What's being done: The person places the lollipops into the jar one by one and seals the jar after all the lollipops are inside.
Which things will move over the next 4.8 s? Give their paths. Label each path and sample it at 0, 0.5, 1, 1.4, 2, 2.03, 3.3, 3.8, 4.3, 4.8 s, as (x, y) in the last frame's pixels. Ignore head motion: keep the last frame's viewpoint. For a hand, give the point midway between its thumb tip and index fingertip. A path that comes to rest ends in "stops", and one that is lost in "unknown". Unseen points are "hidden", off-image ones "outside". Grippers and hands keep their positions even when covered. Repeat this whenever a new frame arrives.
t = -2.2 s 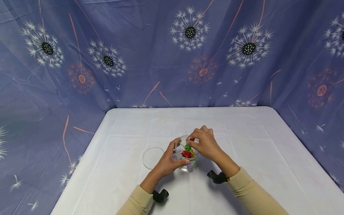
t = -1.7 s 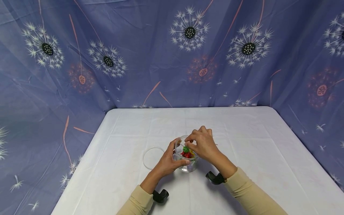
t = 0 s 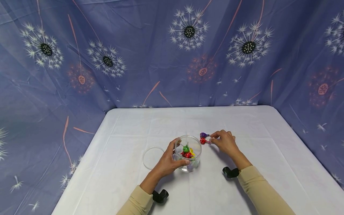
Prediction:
red lollipop: (204, 142) (204, 142) (204, 141) (204, 141) (206, 139) (206, 138) (191, 142) (189, 152) (187, 155) hidden
right hand: (214, 138) (215, 142) (215, 144) (216, 144) (218, 138) (217, 138) (202, 139) (193, 149) (191, 154) (196, 143)

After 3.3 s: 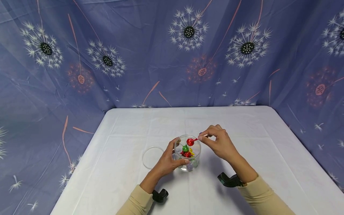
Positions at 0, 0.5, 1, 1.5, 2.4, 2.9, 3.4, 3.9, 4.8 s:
red lollipop: (191, 142) (188, 152) (187, 155) hidden hidden hidden hidden hidden hidden
right hand: (202, 138) (193, 149) (191, 154) (195, 142) (212, 127) (214, 129) (214, 134) (214, 135) (215, 132)

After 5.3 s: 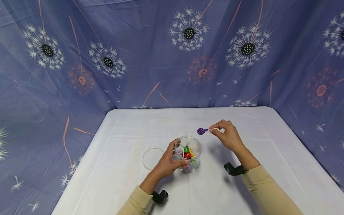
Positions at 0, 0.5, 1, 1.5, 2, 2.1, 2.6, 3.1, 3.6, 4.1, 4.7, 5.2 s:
purple lollipop: (202, 131) (195, 137) (192, 149) (192, 155) hidden hidden hidden hidden hidden hidden hidden hidden
left hand: (187, 151) (188, 151) (187, 150) (187, 151) (187, 150) (187, 151) (187, 151) (187, 151) (187, 151) (187, 150) (174, 150) (157, 156)
right hand: (213, 130) (206, 134) (199, 144) (194, 151) (193, 152) (193, 150) (201, 141) (201, 150) (195, 152) stops

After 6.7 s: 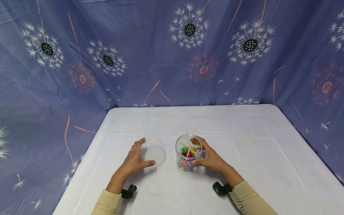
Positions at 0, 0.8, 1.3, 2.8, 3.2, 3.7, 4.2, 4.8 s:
clear plastic jar lid: (153, 152) (152, 144) (158, 145) (171, 138) (185, 142) (189, 145) stops
left hand: (153, 151) (150, 142) (157, 143) (174, 138) (182, 140) (188, 145) (189, 146) (190, 148)

